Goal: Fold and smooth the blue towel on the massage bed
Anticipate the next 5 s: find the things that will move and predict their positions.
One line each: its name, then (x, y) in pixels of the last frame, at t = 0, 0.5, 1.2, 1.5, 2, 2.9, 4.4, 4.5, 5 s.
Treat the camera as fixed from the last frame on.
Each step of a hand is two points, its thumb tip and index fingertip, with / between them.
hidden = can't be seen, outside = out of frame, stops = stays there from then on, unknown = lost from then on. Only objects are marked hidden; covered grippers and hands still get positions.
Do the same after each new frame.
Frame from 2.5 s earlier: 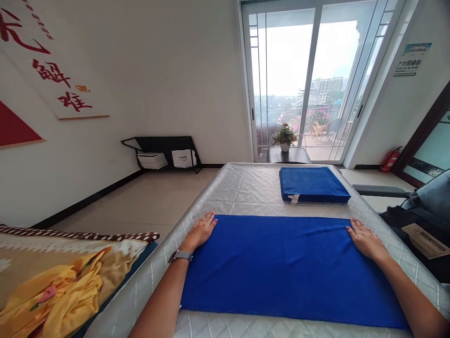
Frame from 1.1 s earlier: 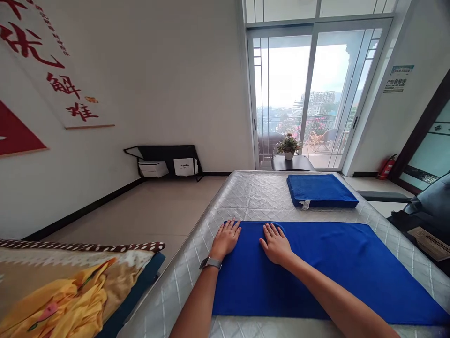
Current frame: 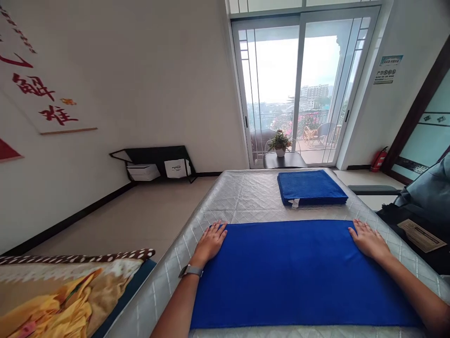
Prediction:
right hand: (353, 230)/(355, 221) (257, 242)/(258, 228) (307, 234)/(308, 222) (349, 231)/(351, 222) (300, 234)/(301, 223) (325, 251)/(330, 236) (340, 277)/(342, 256) (367, 281)/(367, 263) (287, 265)/(286, 245)

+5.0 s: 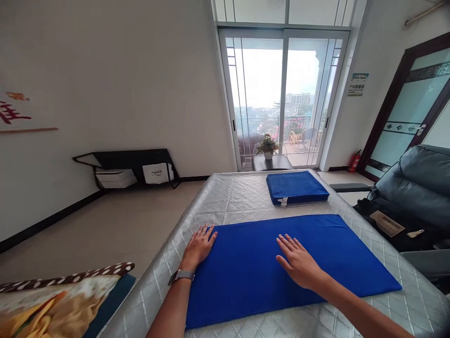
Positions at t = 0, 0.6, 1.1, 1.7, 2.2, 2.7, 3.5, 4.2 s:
right hand: (279, 256)/(277, 239) (271, 233)/(274, 222) (332, 224)/(331, 215) (271, 227)/(271, 217) (215, 243)/(218, 230) (256, 230)/(261, 220) (327, 224)/(326, 215) (330, 223)/(330, 215)

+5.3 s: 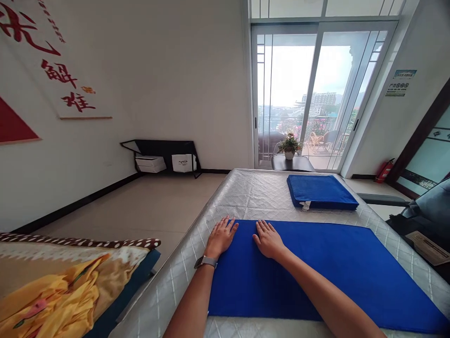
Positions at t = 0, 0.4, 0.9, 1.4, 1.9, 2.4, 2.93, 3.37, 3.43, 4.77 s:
right hand: (254, 235)/(256, 223) (319, 232)/(318, 222) (357, 233)/(357, 225) (357, 233)/(357, 225) (357, 233)/(356, 224) (349, 233)/(347, 220) (242, 246)/(247, 229) (283, 235)/(287, 223) (296, 234)/(300, 222) (335, 233)/(336, 224)

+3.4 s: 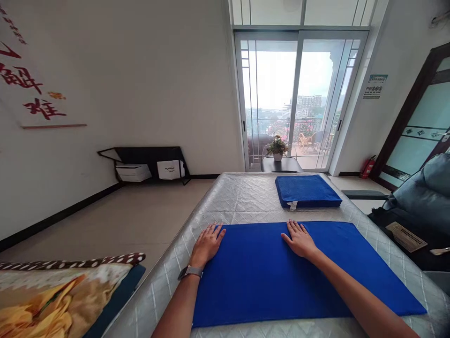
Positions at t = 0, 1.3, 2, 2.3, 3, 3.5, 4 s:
right hand: (283, 234)/(288, 222) (320, 229)/(320, 221) (233, 268)/(241, 247) (307, 251)/(309, 236) (357, 243)/(362, 233) (242, 249)/(245, 233) (283, 235)/(285, 223)

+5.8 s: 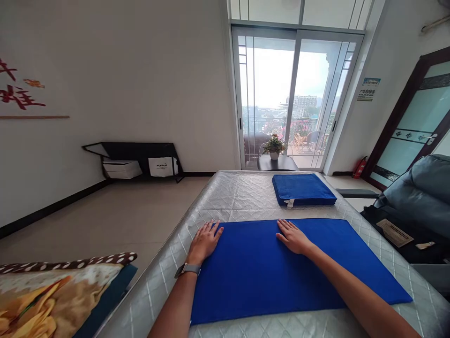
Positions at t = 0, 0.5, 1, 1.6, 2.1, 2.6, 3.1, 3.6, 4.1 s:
right hand: (276, 235)/(276, 222) (335, 228)/(335, 219) (335, 228)/(334, 220) (337, 228)/(336, 219) (241, 257)/(242, 239) (225, 260)/(234, 240) (327, 242)/(329, 230) (348, 242)/(349, 232) (280, 240)/(279, 229)

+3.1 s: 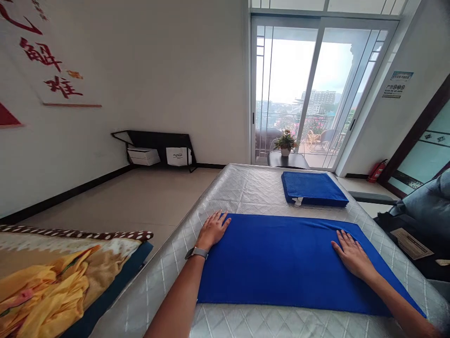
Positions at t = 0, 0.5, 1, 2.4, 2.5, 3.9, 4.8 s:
right hand: (334, 244)/(338, 233) (357, 248)/(360, 237) (286, 237)/(285, 226) (345, 231)/(345, 222) (345, 232)/(345, 223) (216, 267)/(228, 241) (358, 270)/(363, 254)

